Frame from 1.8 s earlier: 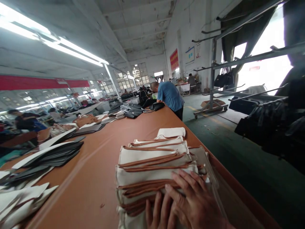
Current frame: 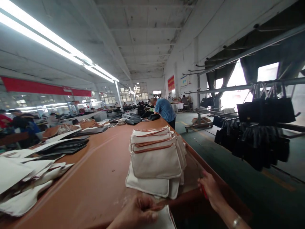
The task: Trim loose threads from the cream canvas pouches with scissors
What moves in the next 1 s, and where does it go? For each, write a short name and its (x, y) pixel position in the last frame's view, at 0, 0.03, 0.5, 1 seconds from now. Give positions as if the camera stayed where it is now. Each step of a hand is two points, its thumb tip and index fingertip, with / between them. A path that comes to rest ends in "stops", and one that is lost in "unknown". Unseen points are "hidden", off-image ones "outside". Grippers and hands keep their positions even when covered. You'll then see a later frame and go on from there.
red-handled scissors: hidden hidden (170, 183) (167, 191)
cream canvas pouch: (160, 220) (160, 219) (149, 212) (153, 213)
left hand: (159, 214)/(152, 218) (159, 213)/(152, 217) (143, 210)/(146, 211) (157, 207)/(153, 216)

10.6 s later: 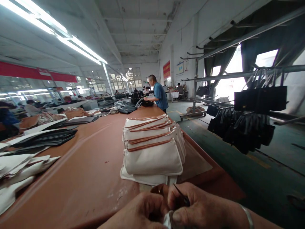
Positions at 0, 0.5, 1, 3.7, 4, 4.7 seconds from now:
red-handled scissors: (183, 197) (184, 183) (180, 179) hidden (164, 97) (176, 131)
cream canvas pouch: (166, 215) (170, 198) (170, 194) (128, 104) (145, 96) hidden
cream canvas pouch: (153, 158) (153, 158) (153, 158) (153, 158) (153, 158) (152, 165)
left hand: outside (178, 203)/(168, 210) (176, 199)/(171, 207) unknown
right hand: (175, 228)/(175, 215) (175, 204)/(177, 199) (177, 204)/(179, 195) (146, 92)/(147, 96) (161, 91)/(162, 94) (169, 134)/(168, 135)

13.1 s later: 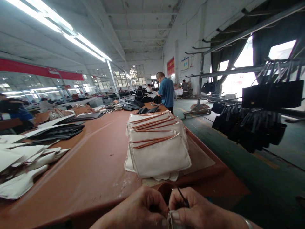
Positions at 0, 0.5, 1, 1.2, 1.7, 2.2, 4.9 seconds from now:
red-handled scissors: (184, 199) (184, 195) (189, 196) (189, 196) (190, 199) hidden (162, 113)
cream canvas pouch: (170, 219) (166, 215) (171, 210) (173, 210) (175, 208) (177, 205) (164, 104)
cream canvas pouch: (161, 158) (161, 158) (161, 158) (161, 158) (161, 158) (161, 158) (151, 149)
left hand: outside (161, 214)/(166, 218) (171, 207)/(166, 213) (181, 225)/(168, 217) (170, 215)/(172, 219) (179, 205)/(164, 220) (168, 145)/(168, 143)
right hand: (173, 222)/(175, 218) (171, 222)/(173, 216) (178, 224)/(181, 220) (177, 217)/(181, 218) (181, 213)/(181, 217) (184, 219)/(179, 221) (157, 119)/(158, 121)

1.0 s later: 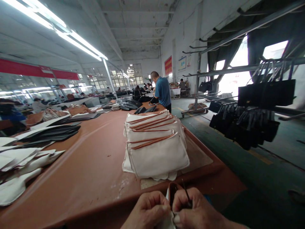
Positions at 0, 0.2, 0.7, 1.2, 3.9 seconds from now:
red-handled scissors: (188, 197) (188, 196) (189, 199) hidden (160, 112)
cream canvas pouch: (170, 213) (172, 214) (174, 211) (177, 208) (162, 103)
cream canvas pouch: (159, 157) (159, 157) (159, 157) (159, 157) (150, 149)
left hand: (170, 209)/(165, 215) (180, 227)/(167, 219) (170, 216)/(171, 220) (178, 207)/(163, 222) (166, 144)/(166, 143)
right hand: (177, 225)/(181, 221) (177, 218)/(180, 220) (180, 214)/(180, 218) (183, 221)/(178, 223) (155, 119)/(156, 120)

